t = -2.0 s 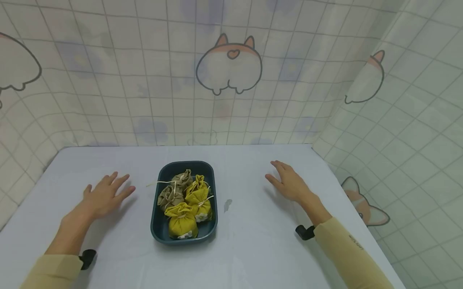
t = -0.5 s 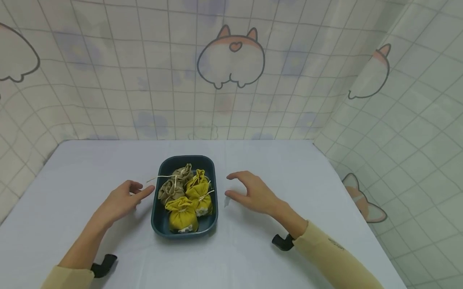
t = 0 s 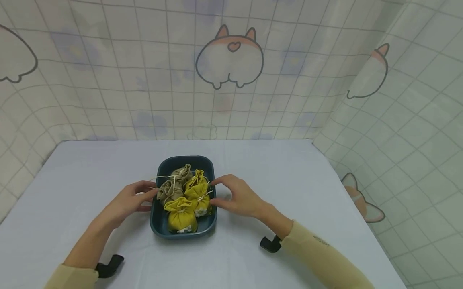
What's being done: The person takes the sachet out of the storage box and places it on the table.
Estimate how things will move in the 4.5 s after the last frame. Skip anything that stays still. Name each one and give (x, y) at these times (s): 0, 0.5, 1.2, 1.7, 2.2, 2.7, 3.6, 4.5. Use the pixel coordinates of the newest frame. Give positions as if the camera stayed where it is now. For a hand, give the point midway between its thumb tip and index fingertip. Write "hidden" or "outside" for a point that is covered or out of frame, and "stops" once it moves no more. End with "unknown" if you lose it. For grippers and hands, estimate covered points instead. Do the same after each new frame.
yellow drawstring sachet: (199, 200) (199, 200) (196, 204) (197, 204) (198, 197) (202, 189) (240, 176) (262, 166)
right hand: (211, 192) (203, 191) (196, 198) (196, 198) (198, 190) (206, 177) (241, 165) (261, 156)

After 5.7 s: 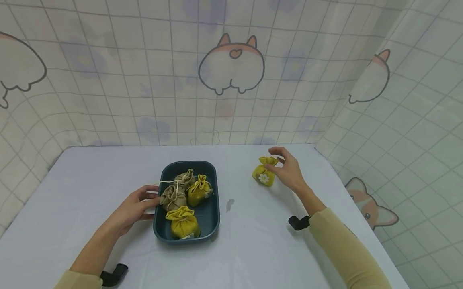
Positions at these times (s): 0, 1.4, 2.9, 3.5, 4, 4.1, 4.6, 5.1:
yellow drawstring sachet: (200, 189) (200, 189) (198, 193) (200, 193) (206, 185) (208, 183) (224, 178) (242, 179)
right hand: (266, 158) (209, 180) (201, 184) (202, 182) (210, 173) (212, 171) (228, 168) (245, 170)

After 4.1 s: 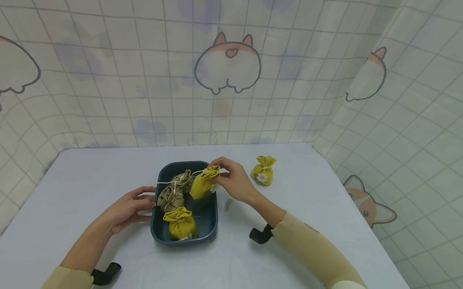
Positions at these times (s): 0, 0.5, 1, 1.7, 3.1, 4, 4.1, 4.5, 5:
yellow drawstring sachet: (203, 183) (219, 179) (238, 179) (256, 182) stops
right hand: (209, 172) (225, 168) (242, 170) (261, 172) (258, 169) (223, 165) (218, 166) (199, 174) (189, 177)

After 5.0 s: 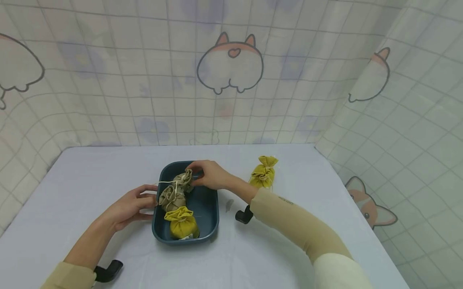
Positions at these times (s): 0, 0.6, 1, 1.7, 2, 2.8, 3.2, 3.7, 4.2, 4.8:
beige drawstring sachet: (184, 181) (184, 181) (183, 181) (185, 175) (187, 171) (208, 167) (219, 169) (236, 176) (254, 187) (267, 194)
right hand: (190, 176) (186, 179) (185, 176) (187, 166) (191, 162) (212, 158) (223, 160) (243, 167) (260, 178) (273, 185)

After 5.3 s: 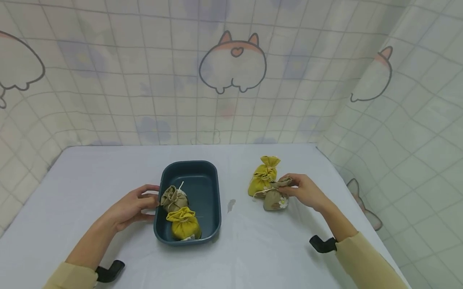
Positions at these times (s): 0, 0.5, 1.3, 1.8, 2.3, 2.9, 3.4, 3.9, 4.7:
right hand: (276, 186) (275, 186) (276, 174) (271, 165) (244, 183) (216, 201) (197, 208) (187, 214) (184, 218)

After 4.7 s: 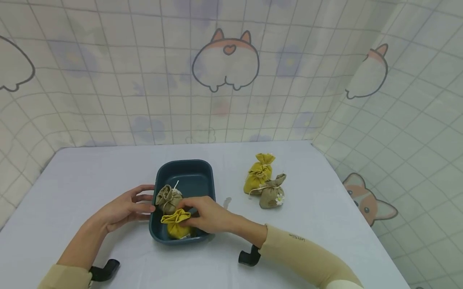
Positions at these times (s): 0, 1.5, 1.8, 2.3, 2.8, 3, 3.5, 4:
yellow drawstring sachet: (177, 224) (215, 192) (228, 192) (244, 195) (248, 197) stops
right hand: (180, 217) (219, 184) (231, 184) (245, 187) (250, 186) (251, 182) (256, 180) (256, 179)

